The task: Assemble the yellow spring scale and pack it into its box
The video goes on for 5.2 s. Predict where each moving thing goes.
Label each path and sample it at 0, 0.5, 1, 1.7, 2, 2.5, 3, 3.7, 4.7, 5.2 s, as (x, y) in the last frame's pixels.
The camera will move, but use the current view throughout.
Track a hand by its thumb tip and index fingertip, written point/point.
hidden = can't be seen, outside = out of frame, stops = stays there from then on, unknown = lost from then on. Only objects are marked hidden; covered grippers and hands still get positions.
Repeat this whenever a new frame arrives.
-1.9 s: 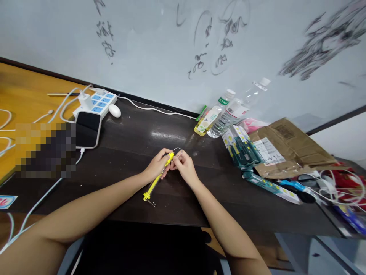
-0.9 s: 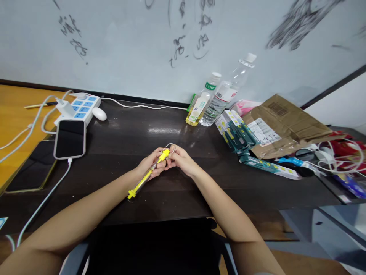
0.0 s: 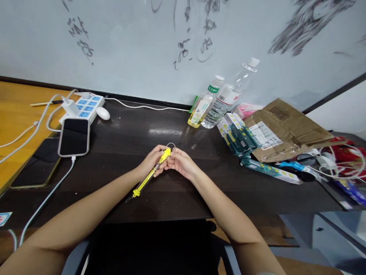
yellow spring scale: (152, 173) (153, 173) (157, 174) (156, 172) (157, 170) (158, 169) (160, 168) (186, 154) (194, 156) (195, 161)
left hand: (165, 152)/(169, 151) (165, 152)/(169, 149) (171, 162)/(172, 148) (170, 155)/(175, 148) (170, 157)/(171, 143) (170, 157)/(171, 144) (172, 157)/(173, 150) (176, 174)/(177, 152) (178, 176)/(177, 174) (183, 185)/(181, 187)
right hand: (169, 153)/(174, 155) (169, 153)/(173, 156) (172, 150)/(174, 151) (171, 156)/(169, 151) (172, 157)/(168, 154) (174, 153)/(170, 151) (182, 141)/(182, 148) (208, 129)/(204, 137) (218, 130)/(212, 140) (211, 131)/(207, 141)

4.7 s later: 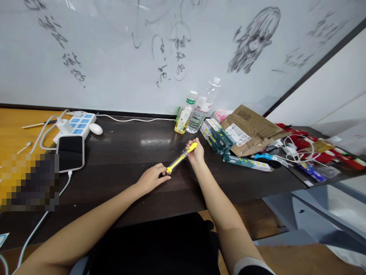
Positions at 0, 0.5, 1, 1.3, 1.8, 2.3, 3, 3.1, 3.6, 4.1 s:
yellow spring scale: (182, 157) (183, 161) (182, 157) (181, 153) (186, 153) (187, 162) (186, 164) (185, 164) (167, 155) (169, 162)
left hand: (170, 177)/(169, 176) (176, 184)/(174, 186) (172, 173)/(170, 177) (168, 164)/(167, 168) (170, 173)/(168, 176) (179, 195)/(180, 198) (179, 202)/(178, 205) (179, 201)/(178, 204) (177, 188)/(174, 193) (176, 196)/(175, 199)
right hand: (199, 134)/(195, 142) (193, 135)/(191, 143) (192, 135)/(190, 141) (196, 133)/(194, 142) (201, 133)/(199, 141) (194, 134)/(192, 141) (193, 134)/(191, 141) (192, 134)/(191, 141) (166, 132)/(167, 139) (161, 133)/(164, 139)

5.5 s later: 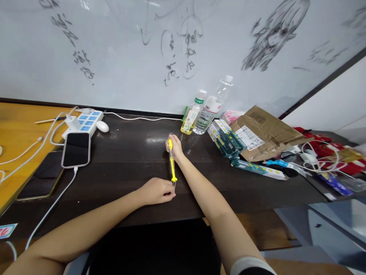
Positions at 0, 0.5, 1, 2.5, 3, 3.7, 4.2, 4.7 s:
yellow spring scale: (172, 161) (172, 156) (175, 153) (172, 160) (166, 155) (168, 155) (166, 156) (158, 163)
left hand: (173, 193)/(168, 197) (174, 185)/(170, 191) (169, 172)/(167, 182) (169, 184)/(171, 174) (166, 174)/(167, 168) (169, 172)/(170, 169) (169, 171)/(165, 167) (161, 158)/(163, 157)
right hand: (170, 133)/(171, 139) (174, 132)/(175, 138) (188, 129)/(185, 135) (183, 135)/(173, 139) (172, 142)/(164, 146) (171, 144)/(165, 141) (166, 149)/(165, 148) (160, 152)/(155, 152)

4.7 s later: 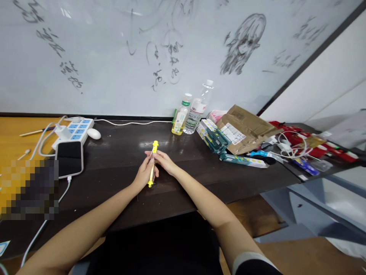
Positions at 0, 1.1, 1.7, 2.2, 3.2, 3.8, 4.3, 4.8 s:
yellow spring scale: (153, 164) (151, 163) (146, 157) (137, 153) (143, 151) (139, 148) (140, 152) (141, 154)
long green and white box: (243, 160) (231, 169) (170, 161) (170, 171) (176, 172) (177, 174) (175, 177) (174, 178)
left hand: (155, 159)/(157, 158) (153, 159)/(155, 158) (146, 157)/(148, 160) (144, 150)/(141, 152) (145, 156)/(145, 158) (146, 154)/(145, 153) (145, 159)/(144, 160) (143, 163)/(141, 164)
right hand: (153, 153)/(149, 154) (223, 165)/(225, 160) (170, 142)/(166, 148) (161, 161)/(156, 160) (163, 160)/(157, 162) (164, 162)/(158, 164) (162, 166)/(157, 166) (162, 168)/(156, 167)

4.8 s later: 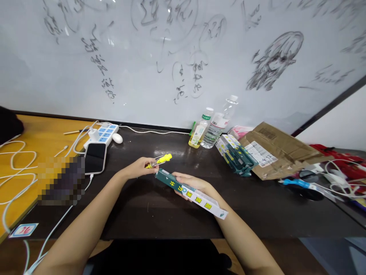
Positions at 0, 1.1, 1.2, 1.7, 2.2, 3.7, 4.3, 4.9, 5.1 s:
yellow spring scale: (157, 162) (151, 157) (154, 153) (156, 160) (154, 167) (152, 170) stops
long green and white box: (190, 193) (189, 189) (189, 189) (190, 182) (188, 188) (187, 188) (192, 190) stops
left hand: (158, 171)/(156, 172) (161, 160)/(158, 159) (160, 161)/(158, 160) (158, 164)/(157, 160) (159, 159)/(162, 157) (165, 169)/(164, 172) (166, 174)/(165, 177) (168, 171)/(166, 172) (168, 172)/(162, 178)
right hand: (176, 180)/(170, 177) (177, 171)/(172, 173) (176, 172)/(172, 173) (181, 165)/(176, 169) (178, 171)/(170, 171) (166, 182)/(167, 172) (168, 184)/(168, 176) stops

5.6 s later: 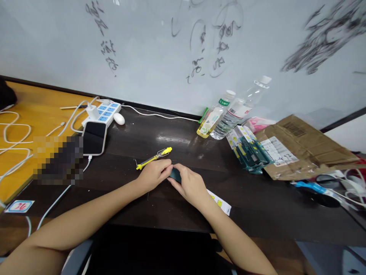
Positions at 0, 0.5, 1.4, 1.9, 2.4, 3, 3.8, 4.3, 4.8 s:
long green and white box: (200, 190) (203, 189) (204, 185) (203, 187) (203, 187) (206, 185) (192, 153) (191, 156) (176, 172)
left hand: (172, 166)/(164, 174) (179, 178)/(174, 171) (175, 174)/(182, 159) (172, 168)/(179, 162) (170, 171)/(180, 165) (177, 179)/(186, 162) (159, 145)/(159, 146) (172, 164)/(170, 167) (163, 152)/(162, 142)
right hand: (170, 179)/(171, 167) (174, 173)/(176, 163) (179, 168)/(184, 158) (176, 172)/(179, 161) (176, 174)/(177, 162) (180, 172)/(183, 158) (216, 159)/(206, 145) (191, 146)/(186, 148) (172, 164)/(169, 158)

